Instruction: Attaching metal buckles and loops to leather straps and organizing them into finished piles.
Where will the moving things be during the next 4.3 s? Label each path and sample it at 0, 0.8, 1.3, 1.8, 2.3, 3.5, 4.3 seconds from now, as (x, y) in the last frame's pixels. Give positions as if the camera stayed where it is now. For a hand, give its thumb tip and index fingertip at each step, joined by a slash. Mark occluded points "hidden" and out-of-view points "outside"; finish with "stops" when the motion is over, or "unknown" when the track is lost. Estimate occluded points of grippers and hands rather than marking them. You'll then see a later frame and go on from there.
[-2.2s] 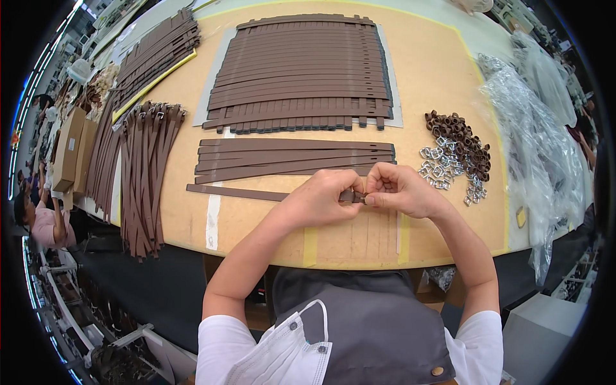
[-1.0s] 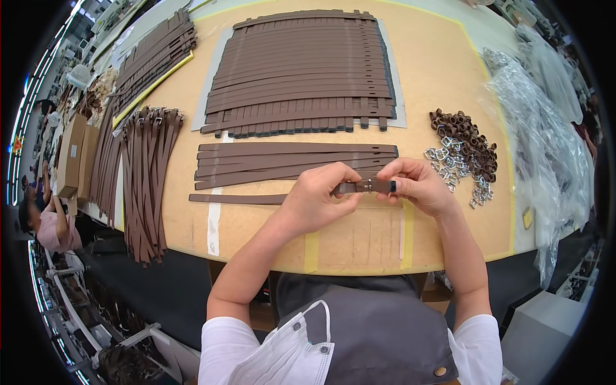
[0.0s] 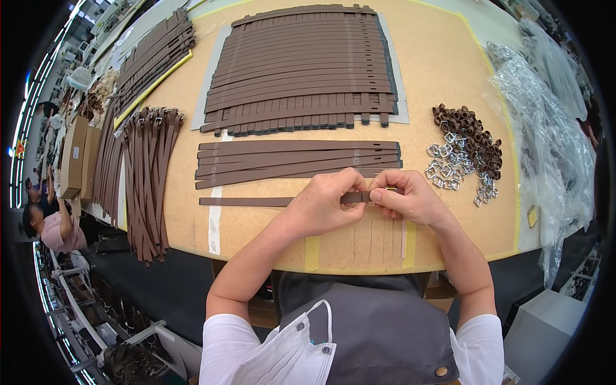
left hand: (361, 204)/(360, 190) (364, 204)/(364, 193) (365, 207)/(368, 195) (368, 209)/(369, 200) (356, 213)/(370, 197) (371, 206)/(377, 192) (361, 207)/(359, 194)
right hand: (372, 193)/(373, 199) (372, 195)/(376, 200) (374, 197)/(375, 201) (370, 205)/(374, 212) (367, 205)/(367, 207) (381, 200)/(375, 201) (371, 197)/(375, 202)

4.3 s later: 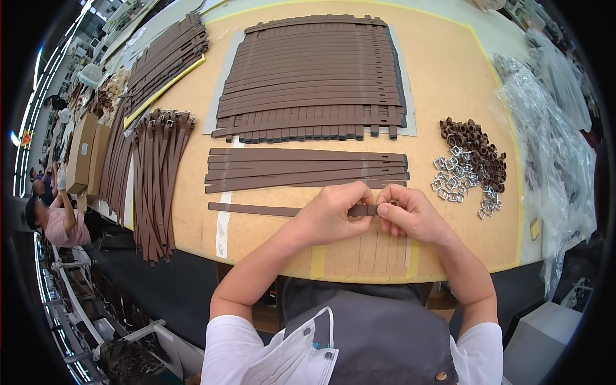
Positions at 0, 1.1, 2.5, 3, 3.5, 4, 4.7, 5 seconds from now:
brown leather strap: (295, 212) (298, 213) (300, 214) (297, 218) (287, 215) (301, 227) (319, 242) (319, 242)
silver metal buckle: hidden hidden hidden hidden (390, 208) (394, 229) (410, 239) (410, 239)
brown leather strap: hidden hidden hidden hidden hidden hidden (293, 160) (303, 171)
left hand: (368, 217)/(367, 204) (371, 220)/(372, 206) (370, 222)/(373, 212) (362, 227)/(377, 210) (365, 220)/(363, 212) (385, 242)/(374, 247) (348, 176)/(355, 158) (339, 182)/(353, 164)
right hand: (378, 208)/(382, 213) (379, 210)/(382, 214) (376, 216)/(377, 220) (372, 218)/(377, 223) (384, 215)/(378, 215) (388, 239)/(385, 237) (399, 169)/(401, 159) (391, 187)/(389, 182)

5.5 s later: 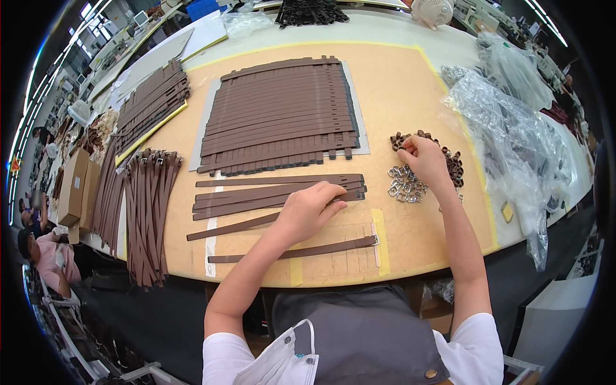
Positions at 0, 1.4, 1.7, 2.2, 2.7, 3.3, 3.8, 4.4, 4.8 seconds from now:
silver metal buckle: hidden hidden hidden (378, 171) (355, 180) (341, 190) (342, 205) (346, 203) (350, 202)
small brown leather loop: (403, 146) (341, 204) (336, 208) (336, 205) hidden hidden hidden hidden hidden
left hand: (343, 204)/(341, 193) (347, 213)/(345, 198) (342, 213)/(337, 203) (342, 211)/(338, 200) (339, 204)/(335, 192) (338, 203)/(332, 192) (340, 212)/(335, 202) (343, 218)/(336, 208) (340, 213)/(335, 201)
right hand: (403, 154)/(408, 149) (376, 177)/(375, 176) (387, 158)/(390, 158) (379, 174)/(381, 165) (360, 174)/(360, 175) (348, 194)/(349, 188) (345, 205)/(344, 199) (342, 212)/(348, 204) (351, 197)/(351, 193)

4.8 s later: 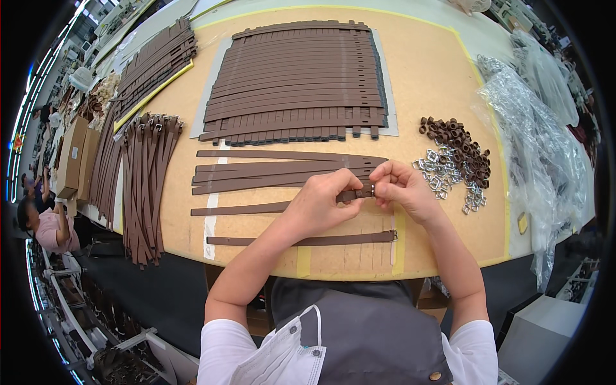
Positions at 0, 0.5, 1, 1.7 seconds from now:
right hand: (375, 185)/(374, 179) (373, 191)/(373, 188) (383, 196)/(373, 186) (372, 203)/(373, 205)

